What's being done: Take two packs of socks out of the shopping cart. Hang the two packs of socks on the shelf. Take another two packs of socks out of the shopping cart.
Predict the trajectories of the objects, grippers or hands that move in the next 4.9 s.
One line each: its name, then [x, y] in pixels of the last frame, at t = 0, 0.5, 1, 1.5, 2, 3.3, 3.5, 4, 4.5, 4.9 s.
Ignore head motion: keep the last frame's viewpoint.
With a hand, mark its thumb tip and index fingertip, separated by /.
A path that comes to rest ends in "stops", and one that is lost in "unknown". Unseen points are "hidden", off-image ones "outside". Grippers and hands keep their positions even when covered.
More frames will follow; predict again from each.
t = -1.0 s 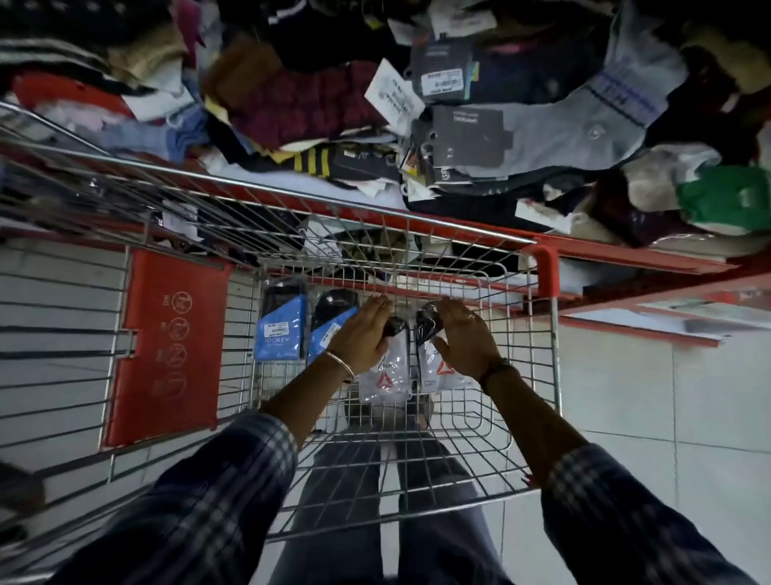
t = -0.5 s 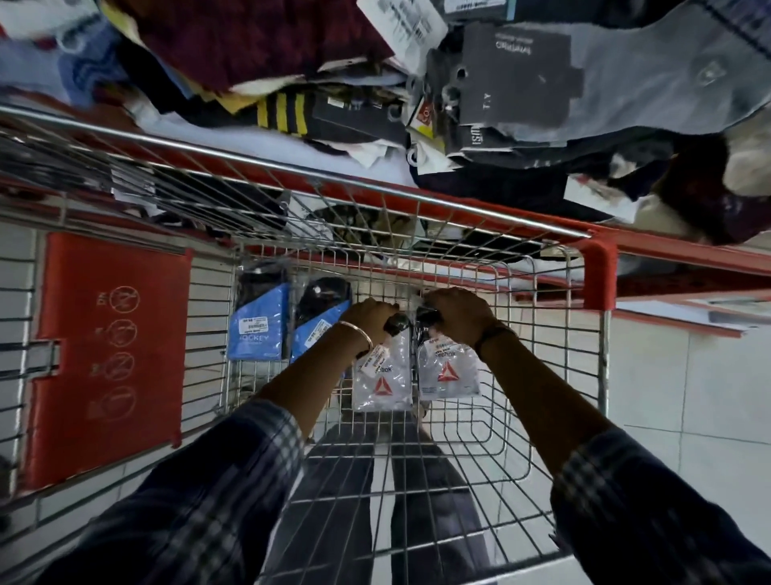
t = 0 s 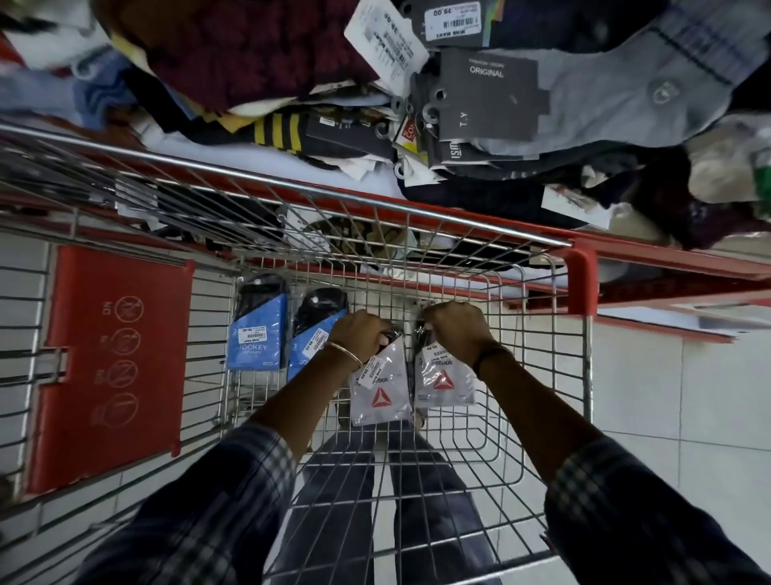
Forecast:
grey and black Reebok sock pack: [381, 380] [371, 359] [443, 292] hidden hidden hidden hidden hidden hidden hidden
grey and black Reebok sock pack: [443, 367] [476, 357] [768, 231] hidden hidden hidden hidden hidden hidden hidden
blue and black Jockey sock pack: [316, 330] [316, 330] [316, 330] [316, 330] [316, 330] [316, 330] [316, 330] [316, 330] [316, 330] [322, 347]
left hand: [382, 335]/[389, 325] [368, 315]/[395, 280] [370, 169]/[513, 46] unknown
right hand: [436, 320]/[421, 310] [512, 301]/[466, 266] outside unknown

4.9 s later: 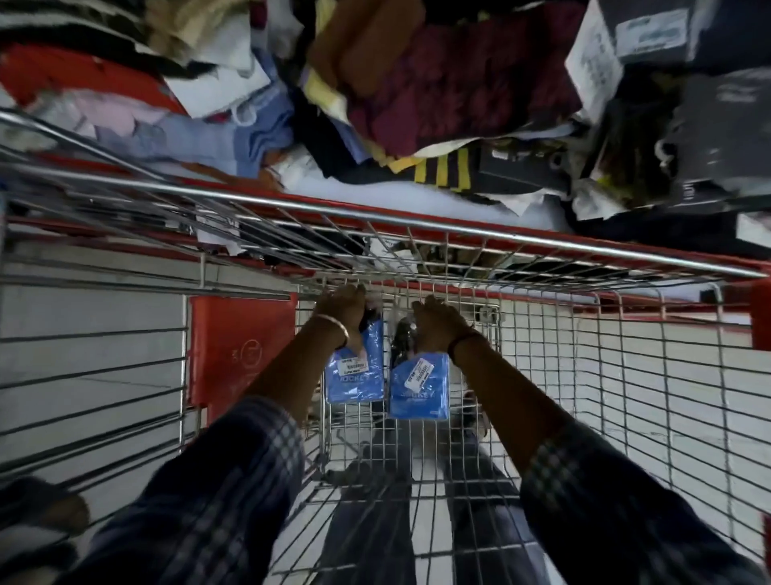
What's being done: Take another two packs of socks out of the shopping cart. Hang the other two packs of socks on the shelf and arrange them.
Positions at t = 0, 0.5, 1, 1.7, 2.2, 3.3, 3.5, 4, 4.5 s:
blue and black Jockey sock pack: [355, 358] [372, 378] [436, 361] hidden hidden hidden hidden hidden hidden
blue and black Jockey sock pack: [419, 373] [448, 384] [639, 411] hidden hidden hidden hidden hidden hidden
left hand: [362, 347]/[364, 295] [379, 352]/[377, 316] [436, 351]/[467, 254] unknown
right hand: [409, 357]/[413, 305] [451, 357]/[447, 331] [691, 330]/[629, 265] unknown

